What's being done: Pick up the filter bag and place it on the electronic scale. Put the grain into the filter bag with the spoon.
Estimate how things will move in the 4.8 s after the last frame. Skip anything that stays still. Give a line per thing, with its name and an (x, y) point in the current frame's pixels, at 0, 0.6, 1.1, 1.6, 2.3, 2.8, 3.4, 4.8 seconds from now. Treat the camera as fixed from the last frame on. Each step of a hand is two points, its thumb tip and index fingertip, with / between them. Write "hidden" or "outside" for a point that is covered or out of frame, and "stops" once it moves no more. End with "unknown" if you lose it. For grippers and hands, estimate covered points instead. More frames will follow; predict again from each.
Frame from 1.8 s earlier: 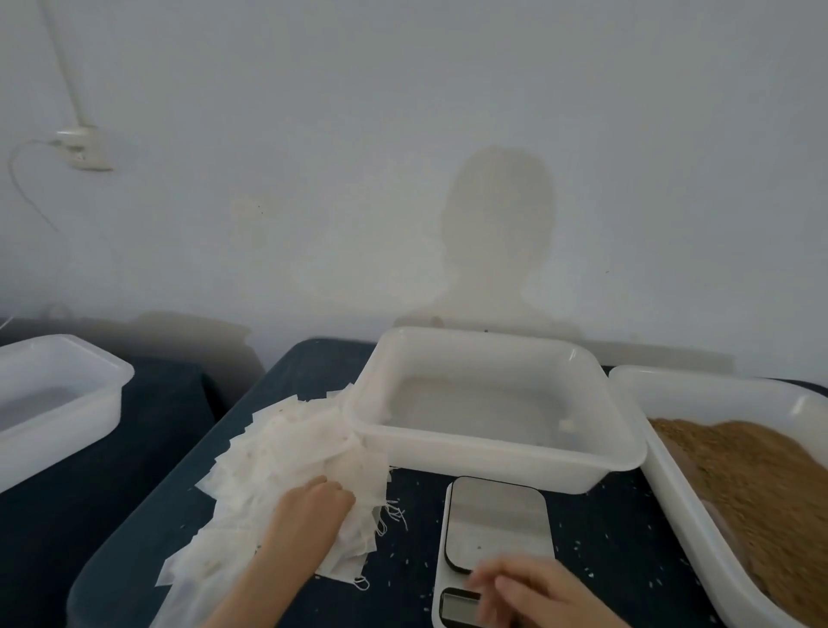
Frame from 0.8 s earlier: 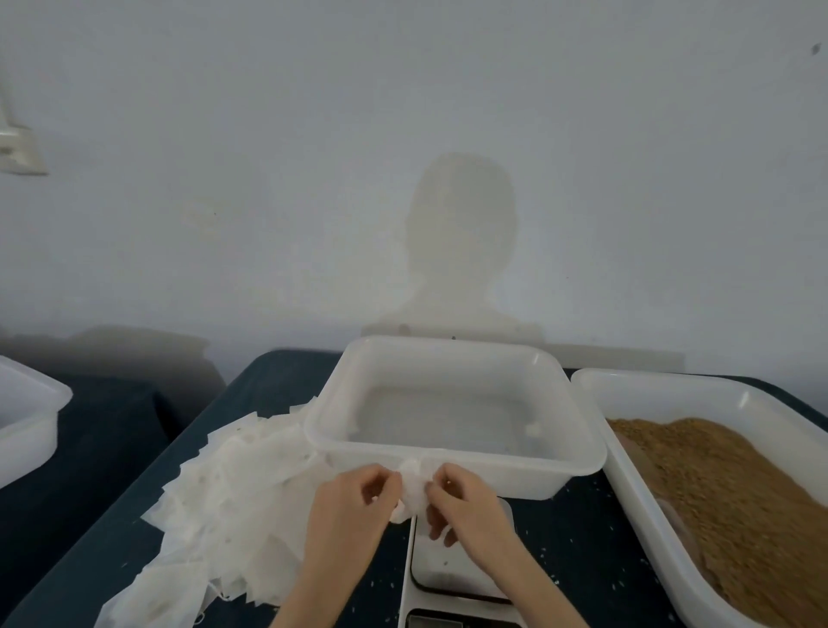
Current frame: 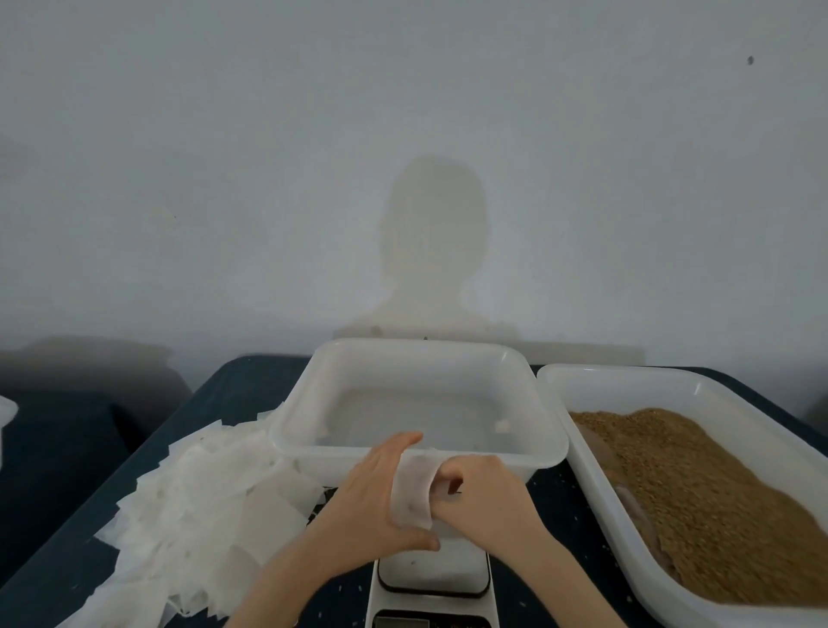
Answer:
white filter bag: (414, 489) (459, 492) (479, 491) (509, 493) (519, 501) (516, 502) (512, 483) (528, 437)
clear plastic scoop: (618, 487) (618, 487) (618, 487) (620, 486) (633, 460) (651, 459) (661, 445) (610, 439)
left hand: (443, 551)/(430, 439) (472, 513)/(455, 496) (500, 514)/(497, 488) (530, 518)/(522, 499) (534, 526)/(526, 520) (529, 525)/(511, 522) (533, 508)/(528, 485) (542, 456)/(541, 424)
right hand: (418, 497)/(424, 496) (467, 502)/(467, 502) (498, 470)/(489, 471) (626, 525)/(657, 542) (636, 479)/(652, 476) (677, 471)/(680, 456) (691, 472)/(686, 459) (635, 451)/(620, 433)

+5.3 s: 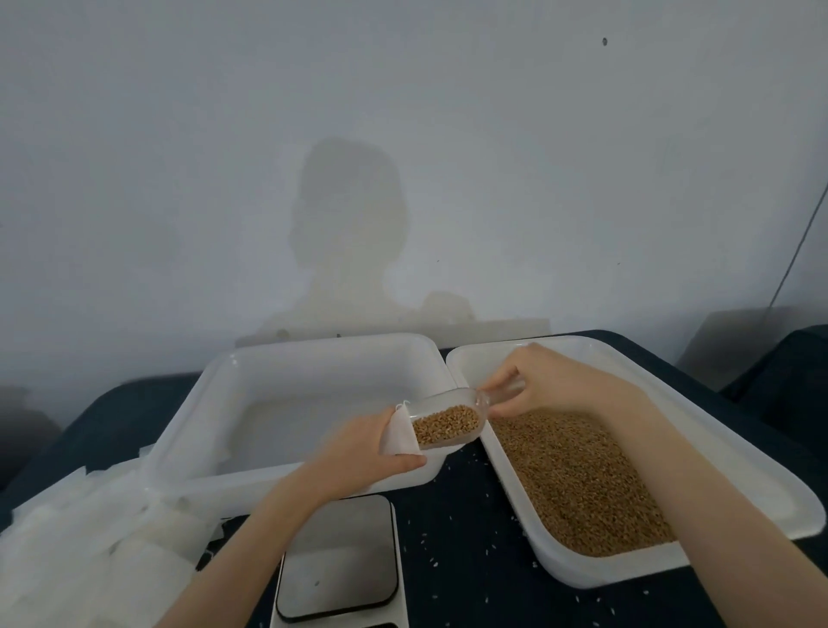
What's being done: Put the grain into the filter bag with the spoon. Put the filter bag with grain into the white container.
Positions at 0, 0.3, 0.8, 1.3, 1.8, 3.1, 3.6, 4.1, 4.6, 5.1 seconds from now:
white filter bag: (401, 436) (378, 429) (362, 424) (361, 438) (371, 492) (338, 531) (330, 525) (348, 499) stops
clear plastic scoop: (459, 413) (420, 389) (379, 376) (403, 388) (520, 425) (525, 470) stops
left hand: (425, 453)/(409, 401) (408, 440)/(389, 410) (391, 428)/(368, 420) (375, 437)/(371, 441) (386, 469)/(380, 478) (264, 542)/(277, 531) outside/(346, 626) outside (296, 590)/(345, 585) (277, 584)/(316, 579)
right hand: (477, 412)/(470, 402) (434, 361)/(421, 352) (406, 310)/(389, 327) (435, 357)/(420, 350) (538, 449)/(545, 446) (355, 545)/(355, 512) (336, 515)/(341, 513) (349, 478)/(350, 480) (347, 477)/(347, 473) (344, 482)/(345, 481)

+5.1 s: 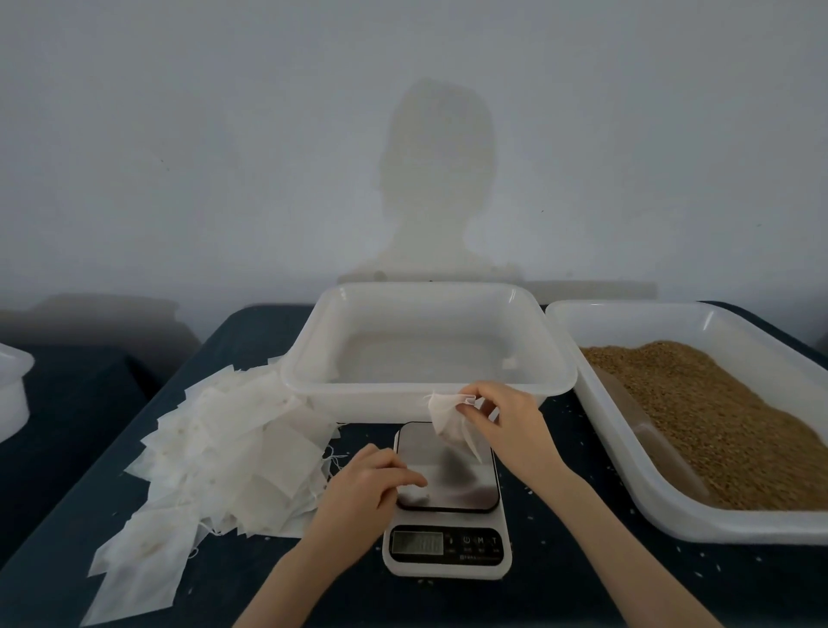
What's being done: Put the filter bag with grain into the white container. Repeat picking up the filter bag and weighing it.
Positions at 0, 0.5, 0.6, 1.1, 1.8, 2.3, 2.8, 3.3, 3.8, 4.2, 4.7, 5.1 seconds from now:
white filter bag: (454, 421) (457, 421) (454, 422) (452, 418) (440, 408) (428, 450) (425, 451) (425, 451) (424, 335) (414, 385) hidden hidden
left hand: (395, 478)/(428, 480) (391, 471)/(420, 465) (390, 468)/(410, 447) (386, 474)/(401, 444) (442, 418)/(443, 392) (422, 458)/(427, 428) (381, 458)/(402, 429) (413, 464)/(427, 431) (414, 316)/(417, 321) (398, 386)/(405, 385) (351, 342)/(363, 335) (247, 408)/(258, 402)
right hand: (456, 404)/(457, 403) (461, 405)/(461, 403) (458, 406)/(458, 404) (460, 401)/(451, 399) (459, 398)/(439, 394) (462, 455)/(432, 418) (491, 446)/(467, 417) (468, 449)/(456, 428) (428, 317)/(431, 332) (422, 387)/(417, 386) (402, 362)/(400, 376) (350, 417)/(347, 431)

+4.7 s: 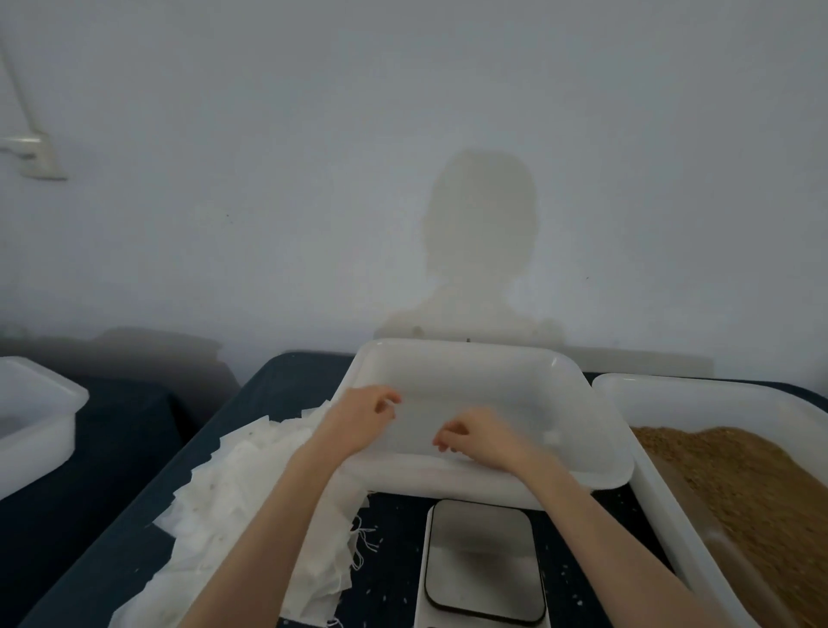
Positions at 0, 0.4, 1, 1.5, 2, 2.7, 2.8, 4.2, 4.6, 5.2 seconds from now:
white filter bag: hidden hidden (298, 465) (381, 508) (428, 529) (501, 546) (479, 557) (488, 524) (504, 511) (616, 520)
left hand: (389, 407)/(401, 399) (279, 467)/(289, 461) (280, 449)/(289, 433) (372, 486)/(377, 463) (418, 489)/(433, 485) (478, 526)/(479, 525) (478, 507)/(480, 510) (513, 594)/(502, 472) (509, 536)/(512, 507) (617, 539)/(619, 509)
right hand: (439, 432)/(436, 446) (385, 495)/(379, 508) (361, 479)/(352, 466) (407, 470)/(396, 486) (447, 509)/(447, 520) (485, 504)/(501, 537) (491, 513)/(507, 525) (505, 520)/(504, 536) (535, 490)/(535, 498) (721, 569)/(760, 584)

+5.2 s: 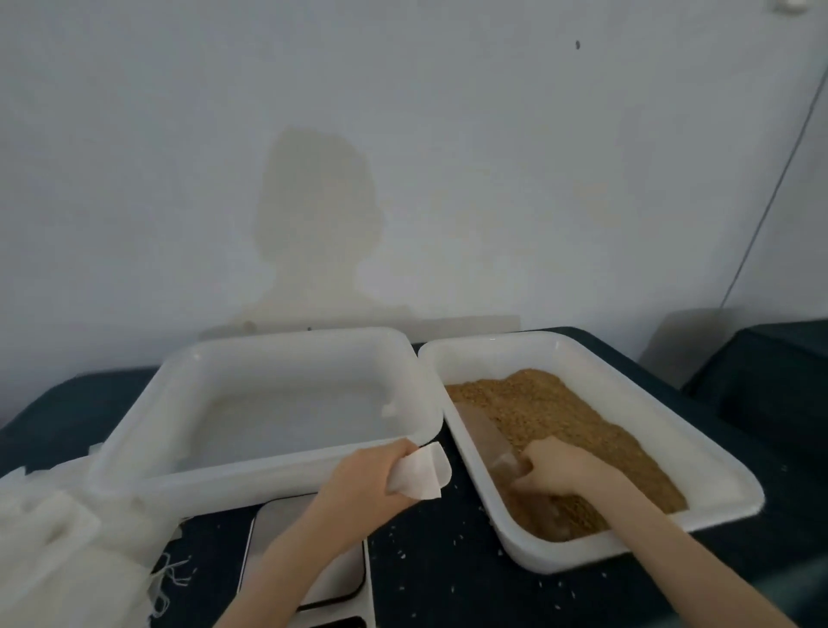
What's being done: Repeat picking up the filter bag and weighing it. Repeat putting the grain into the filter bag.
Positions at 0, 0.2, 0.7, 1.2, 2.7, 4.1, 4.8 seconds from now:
white filter bag: (419, 473) (414, 478) (418, 481) (412, 483) (416, 452) (404, 447) (413, 435)
clear plastic scoop: (493, 451) (502, 435) (535, 470) (539, 455) (521, 424) (461, 423) (443, 378)
left hand: (419, 489)/(422, 462) (417, 491)/(424, 467) (420, 496)/(424, 480) (418, 496)/(417, 485) (435, 475)/(424, 455) (427, 465)/(412, 416) (438, 433)/(417, 397)
right hand: (509, 486)/(533, 489) (539, 458)/(549, 455) (602, 471)/(568, 462) (605, 470)/(601, 470) (584, 448)/(556, 437) (515, 394)/(488, 395) (490, 320)/(468, 335)

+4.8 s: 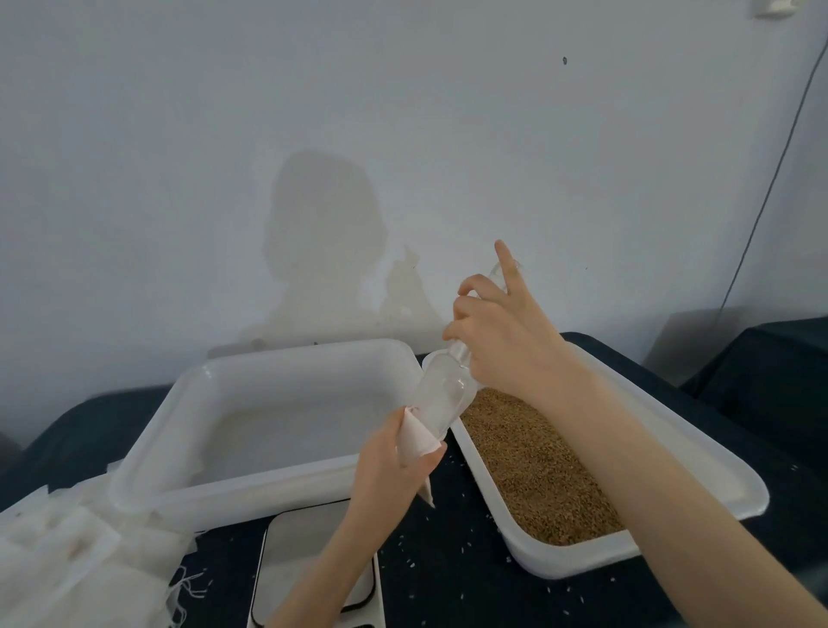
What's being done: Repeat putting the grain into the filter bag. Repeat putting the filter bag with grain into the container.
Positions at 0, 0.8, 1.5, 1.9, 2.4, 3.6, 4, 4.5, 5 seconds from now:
white filter bag: (418, 444) (360, 474) (310, 541) (292, 544) (292, 544) (316, 536) (321, 540) (313, 469) (328, 449)
clear plastic scoop: (444, 387) (479, 415) (477, 462) (458, 475) (415, 506) stops
left hand: (442, 441)/(421, 407) (381, 457)/(389, 456) (303, 524)/(310, 512) (244, 537)/(242, 511) (199, 548)/(213, 536) (308, 508)/(309, 506) (326, 502)/(330, 497) (355, 513)/(340, 449) (337, 480)/(330, 456)
right hand: (487, 330)/(468, 344) (530, 414)/(520, 416) (506, 465)/(532, 475) (401, 451)/(400, 463) (367, 495)/(375, 513) (304, 473)/(319, 508) (323, 486)/(333, 501) (310, 436)/(331, 458) (448, 413)/(472, 437)

